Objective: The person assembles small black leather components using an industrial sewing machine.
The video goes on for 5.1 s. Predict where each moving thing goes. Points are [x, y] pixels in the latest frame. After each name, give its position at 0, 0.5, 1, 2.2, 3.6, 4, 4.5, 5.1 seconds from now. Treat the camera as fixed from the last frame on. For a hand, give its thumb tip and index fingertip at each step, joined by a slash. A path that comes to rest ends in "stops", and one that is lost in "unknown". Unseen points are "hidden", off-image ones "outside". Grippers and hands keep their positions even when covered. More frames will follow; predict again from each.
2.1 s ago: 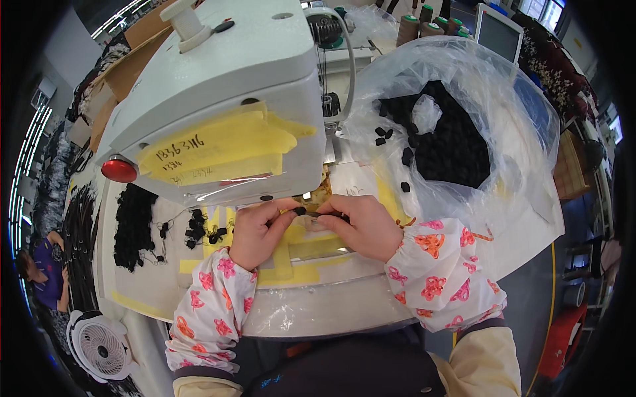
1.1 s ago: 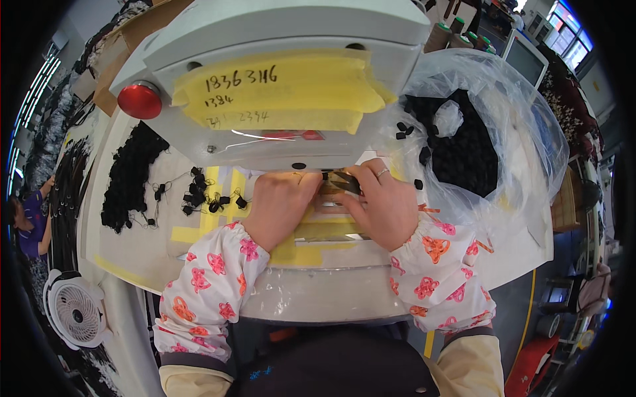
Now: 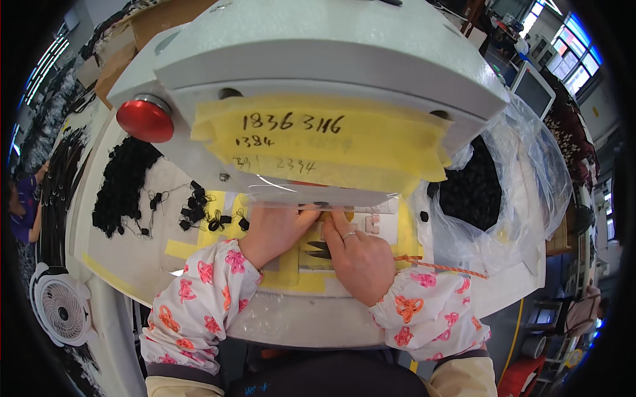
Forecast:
black thread snips with orange cord: [321, 249] [320, 251] [315, 251] [406, 209] [353, 213] [346, 212] [347, 227] [334, 241]
small black leather loop: [424, 215] [424, 215] [424, 215] hidden [333, 221] [321, 213] [327, 221] [331, 207]
left hand: [317, 208]/[314, 197] [313, 210]/[309, 207] [312, 202]/[309, 194] [313, 207]/[309, 198] [320, 224]/[327, 212] [310, 215]/[318, 204] [311, 220]/[321, 210] [311, 212]/[321, 204]
right hand: [340, 241]/[333, 222] [338, 240]/[335, 225] [334, 239]/[331, 224] [414, 216]/[420, 207] [333, 226]/[338, 224] [351, 218]/[350, 219] [338, 232]/[343, 227] [339, 221]/[346, 206]

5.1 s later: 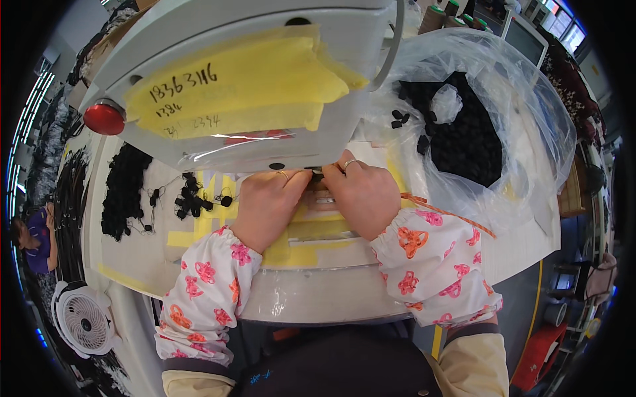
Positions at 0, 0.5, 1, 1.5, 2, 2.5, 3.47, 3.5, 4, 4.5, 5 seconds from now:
black thread snips with orange cord: [326, 211] [317, 225] [313, 222] [314, 222] [314, 223] [319, 217] [356, 176] [355, 173] [339, 179] [333, 195] hidden
small black leather loop: [316, 176] [313, 173] hidden hidden hidden hidden [232, 207] stops
small black leather loop: hidden hidden hidden hidden hidden hidden hidden hidden [301, 188] [310, 187] [311, 178]
left hand: [300, 184]/[307, 174] [306, 180]/[306, 173] [307, 172]/[300, 166] [305, 173]/[299, 164] [304, 174]/[299, 164] [303, 172]/[296, 165] [319, 200]/[325, 183] [318, 200]/[325, 183] [301, 192]/[306, 181] [293, 191]/[300, 181] [295, 188]/[301, 177]
right hand: [330, 191]/[335, 174] [335, 217]/[323, 197] [330, 209]/[323, 191] [330, 209]/[326, 193] [331, 215]/[323, 194] [333, 212]/[325, 192] [334, 189]/[334, 178] [333, 189]/[335, 178] [326, 195]/[321, 187] [329, 199]/[333, 195] [322, 187]/[332, 178]

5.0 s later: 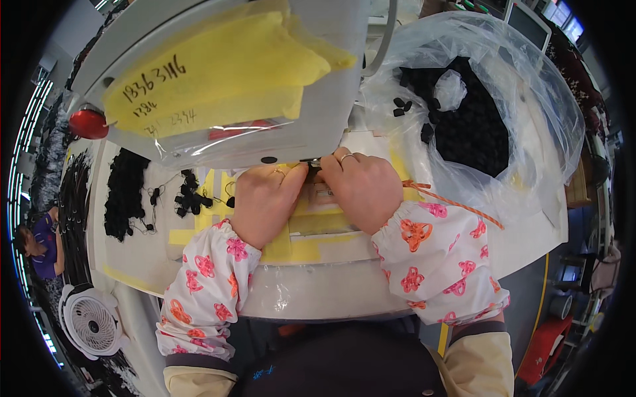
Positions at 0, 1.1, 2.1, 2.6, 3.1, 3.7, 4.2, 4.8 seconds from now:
black thread snips with orange cord: hidden [317, 218] [316, 221] [316, 219] [427, 134] [535, 83] [575, 65] [571, 127]
clear plastic bag of black leather loops: [467, 117] [467, 117] [467, 117] [467, 117] [467, 117] [458, 109] [486, 70] [496, 126]
small black leather loop: [312, 171] hidden hidden hidden [255, 172] stops
left hand: [298, 181]/[303, 170] [304, 173]/[300, 167] [302, 176]/[305, 173] [306, 164]/[302, 159] [245, 187]/[238, 189] [412, 141]/[400, 131] [413, 8]/outside [418, 66]/[425, 40]
right hand: [325, 180]/[335, 169] [336, 206]/[334, 202] [332, 209]/[337, 206] [333, 207]/[333, 200] [435, 143]/[436, 110] [476, 50]/[482, 45] [554, 58]/[550, 55] [551, 120]/[547, 110]

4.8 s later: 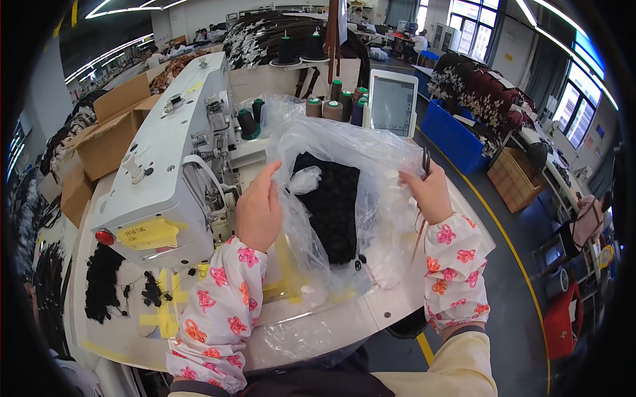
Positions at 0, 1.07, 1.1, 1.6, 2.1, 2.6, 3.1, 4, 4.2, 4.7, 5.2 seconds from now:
black thread snips with orange cord: [426, 162] hidden hidden [396, 145] [393, 126] [388, 108] [384, 90] [386, 61] [374, 64] [352, 207] [355, 231]
clear plastic bag of black leather loops: [336, 203] [307, 191] [305, 189] [314, 200] [317, 203] [319, 200] [316, 190] [321, 186] [320, 189] [310, 200] [315, 192]
left hand: [272, 185]/[275, 164] [283, 257]/[287, 250] [280, 254]/[283, 247] [278, 251]/[295, 224] [314, 252]/[296, 210] [321, 253]/[296, 206] [318, 242]/[286, 188] [299, 238]/[302, 197] [299, 238]/[300, 196] [303, 244]/[297, 199] [317, 240]/[303, 202]
right hand: [400, 170]/[400, 163] [342, 117]/[344, 117] [347, 116]/[349, 116] [381, 141]/[379, 144] [345, 152]/[351, 148] [361, 153]/[369, 149] [368, 89]/[369, 94] [370, 59]/[370, 62] [359, 68]/[360, 72] [340, 213]/[335, 192] [346, 240]/[349, 216]

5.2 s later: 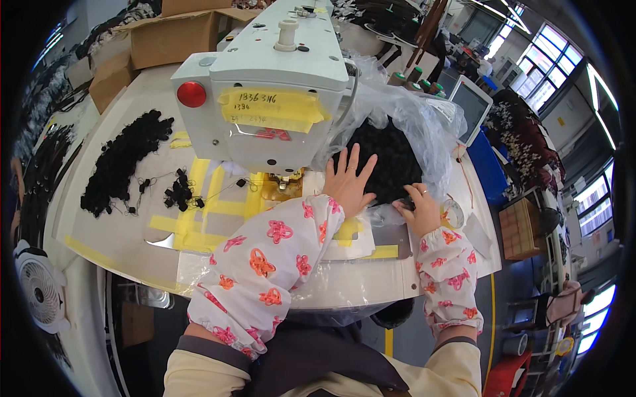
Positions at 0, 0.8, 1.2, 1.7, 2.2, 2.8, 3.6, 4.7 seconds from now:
black thread snips with orange cord: [405, 203] [352, 180] [345, 209] [314, 195] [308, 204] [303, 204] [303, 204] hidden
small black leather loop: hidden [348, 198] [332, 200] [310, 203] [289, 207] [278, 205] [280, 198] [281, 196]
left hand: [370, 198]/[374, 158] [203, 195]/[209, 181] [276, 195]/[270, 182] [274, 194]/[272, 190] [282, 208]/[287, 198] [285, 208]/[287, 199] [267, 203]/[274, 193] [265, 202]/[275, 192]
right hand: [395, 208]/[405, 188] [349, 188]/[351, 182] [346, 211]/[351, 203] [297, 205]/[299, 197] [289, 208]/[295, 200] [291, 204]/[296, 195] [295, 206]/[296, 201] [285, 209]/[291, 198]

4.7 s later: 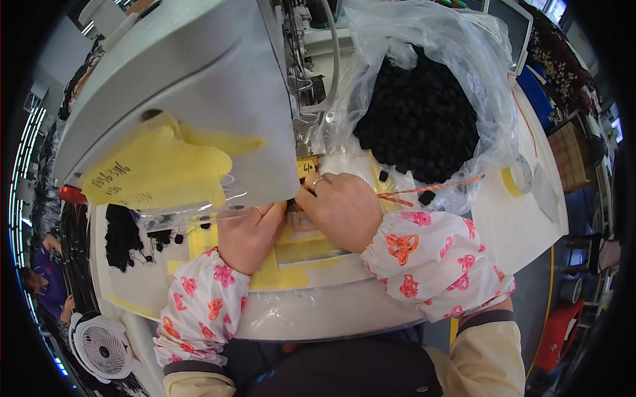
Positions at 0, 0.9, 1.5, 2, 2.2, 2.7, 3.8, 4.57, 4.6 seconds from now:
black thread snips with orange cord: hidden hidden [312, 192] [317, 244] [318, 245] [314, 248] [312, 247] [316, 262] [313, 272]
small black leather loop: [292, 204] [291, 201] [294, 190] [295, 200] hidden hidden hidden [220, 237] [220, 237]
left hand: [278, 213]/[284, 200] [279, 206]/[285, 196] [284, 203]/[290, 190] [289, 198]/[286, 193] [289, 204]/[288, 199] [288, 206]/[293, 197] [288, 199]/[288, 187] [295, 217]/[297, 208] [294, 220]/[296, 210]
right hand: [304, 215]/[309, 199] [304, 208]/[307, 193] [314, 206]/[321, 188] [320, 226]/[308, 209] [321, 227]/[310, 209] [321, 230]/[312, 213] [319, 230]/[314, 212] [313, 247]/[303, 229] [314, 254]/[301, 237]

